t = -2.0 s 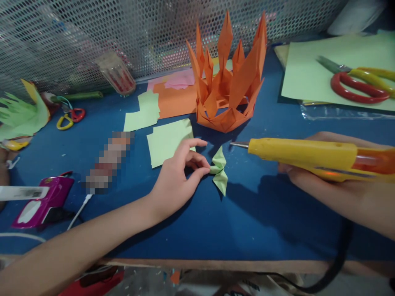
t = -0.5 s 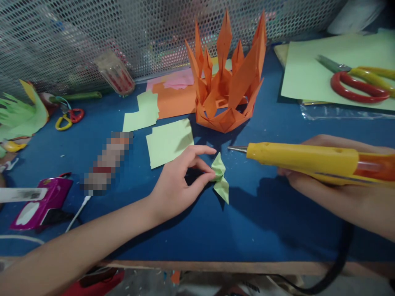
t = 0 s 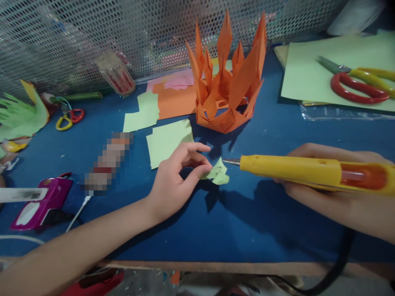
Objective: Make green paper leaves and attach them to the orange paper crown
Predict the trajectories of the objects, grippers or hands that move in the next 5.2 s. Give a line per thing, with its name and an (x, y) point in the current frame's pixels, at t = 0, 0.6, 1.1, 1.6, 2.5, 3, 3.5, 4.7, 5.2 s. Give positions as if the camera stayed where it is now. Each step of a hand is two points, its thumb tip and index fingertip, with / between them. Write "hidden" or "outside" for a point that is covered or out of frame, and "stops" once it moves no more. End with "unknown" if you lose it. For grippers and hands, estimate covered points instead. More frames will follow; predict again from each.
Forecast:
yellow hot glue gun: (314, 173) (310, 166) (305, 169) (305, 168) (305, 166) (304, 167) (305, 165) (303, 155) (303, 152)
folded green paper leaf: (218, 173) (211, 180) (209, 184) (210, 181) (210, 179) (210, 179) (213, 178) (214, 173) (209, 178)
left hand: (211, 165)/(210, 152) (222, 178)/(219, 172) (217, 177)/(216, 177) (212, 170)/(210, 179) (203, 164)/(215, 161) (206, 167)/(213, 171) (212, 184)/(213, 189) (218, 194)/(221, 200) outside
right hand: (285, 177)/(282, 177) (271, 180)/(271, 186) (268, 181)/(270, 188) (270, 181)/(270, 188) (272, 184)/(270, 186) (272, 187)/(270, 190) (279, 185)/(276, 193) (276, 185)/(275, 184) (275, 182)/(275, 181)

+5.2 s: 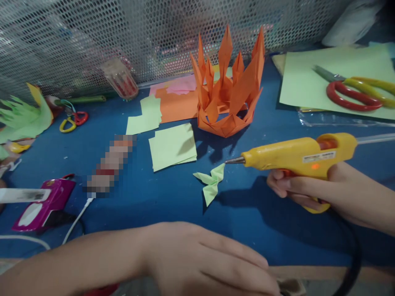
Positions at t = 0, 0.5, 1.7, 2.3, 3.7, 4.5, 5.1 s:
yellow hot glue gun: (301, 156) (301, 157) (303, 166) (316, 165) (308, 177) (304, 187) (306, 189)
folded green paper leaf: (211, 181) (211, 181) (211, 181) (212, 181) (227, 188) (228, 183) (228, 180)
left hand: outside outside/(245, 278) (204, 216)/(219, 231) (208, 179)/(208, 163) (215, 186)/(213, 188) (214, 184)/(216, 186) (216, 186)/(214, 191)
right hand: (275, 185)/(274, 184) (277, 188)/(279, 189) (277, 194)/(277, 198) (278, 179)/(278, 191) (271, 189)/(272, 188) (278, 193)/(275, 193) (280, 194)/(276, 194)

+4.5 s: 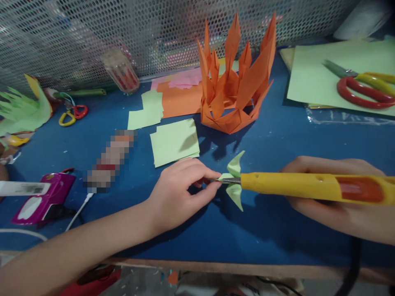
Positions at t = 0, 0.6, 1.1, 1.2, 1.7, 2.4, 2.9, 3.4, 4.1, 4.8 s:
yellow hot glue gun: (316, 186) (318, 188) (319, 186) (319, 186) (322, 187) (320, 187) (322, 185) (323, 185) (326, 182) (330, 179)
left hand: (218, 181)/(220, 183) (220, 183)/(218, 188) (221, 184)/(218, 190) (221, 185)/(219, 190) (221, 187)/(219, 193) (223, 188)/(221, 196) (224, 187)/(221, 194) (223, 187)/(221, 193) (220, 184)/(219, 193) (220, 181)/(218, 191)
right hand: (286, 191)/(283, 192) (288, 193)/(284, 193) (292, 193)/(280, 195) (287, 192)/(287, 202) (285, 195)/(297, 207) (286, 192)/(310, 206) (284, 190)/(315, 205) (288, 194)/(316, 206) (290, 189)/(316, 201) (291, 191)/(306, 197)

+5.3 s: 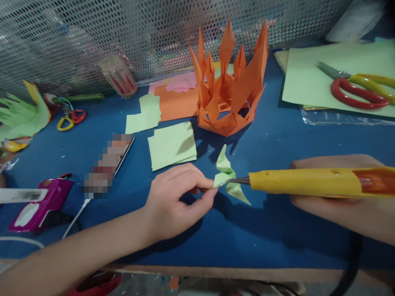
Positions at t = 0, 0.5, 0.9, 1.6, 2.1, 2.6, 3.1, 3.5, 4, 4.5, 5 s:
yellow hot glue gun: (328, 182) (334, 180) (340, 178) (346, 176) (348, 175) (346, 175) (346, 175) (350, 176) (350, 177) (350, 178) (350, 181)
right hand: (286, 190)/(303, 196) (292, 189)/(309, 195) (296, 186)/(324, 198) (295, 184)/(319, 194) (296, 183)/(314, 191) (294, 184)/(314, 192) (292, 184)/(314, 191) (294, 183)/(318, 193) (295, 183)/(320, 192) (296, 185)/(322, 195) (295, 186)/(329, 198)

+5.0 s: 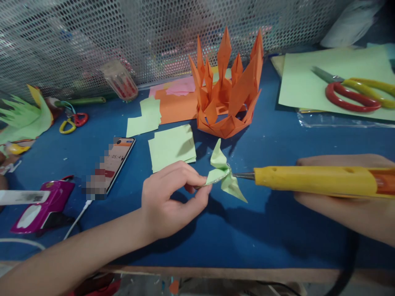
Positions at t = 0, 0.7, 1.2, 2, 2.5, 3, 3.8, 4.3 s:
yellow hot glue gun: (337, 181) (331, 180) (337, 161) (350, 125) (352, 140) stops
folded green paper leaf: (222, 173) (220, 171) (221, 173) (209, 170) (207, 170) (183, 160) (195, 161) (191, 159)
orange paper crown: (225, 98) (225, 98) (225, 98) (225, 98) (225, 98) (226, 86) (222, 87) (214, 91)
left hand: (208, 181)/(208, 195) (206, 181)/(206, 194) (206, 182)/(204, 195) (197, 179)/(191, 190) (196, 175)/(194, 181) (172, 166)/(165, 176) (189, 163)/(182, 170) (189, 168)/(179, 170)
right hand: (291, 186)/(322, 198) (289, 190)/(311, 197) unknown

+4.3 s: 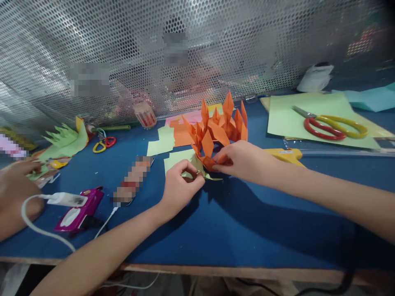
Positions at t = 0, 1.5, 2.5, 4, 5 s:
left hand: (201, 177)/(194, 178) (201, 176)/(195, 177) (204, 174)/(196, 175) (204, 174)/(198, 175) (213, 175)/(199, 174)
right hand: (216, 166)/(218, 171) (218, 172)/(210, 179) (215, 172)/(206, 177) (216, 173)/(213, 183) (213, 171)/(213, 177)

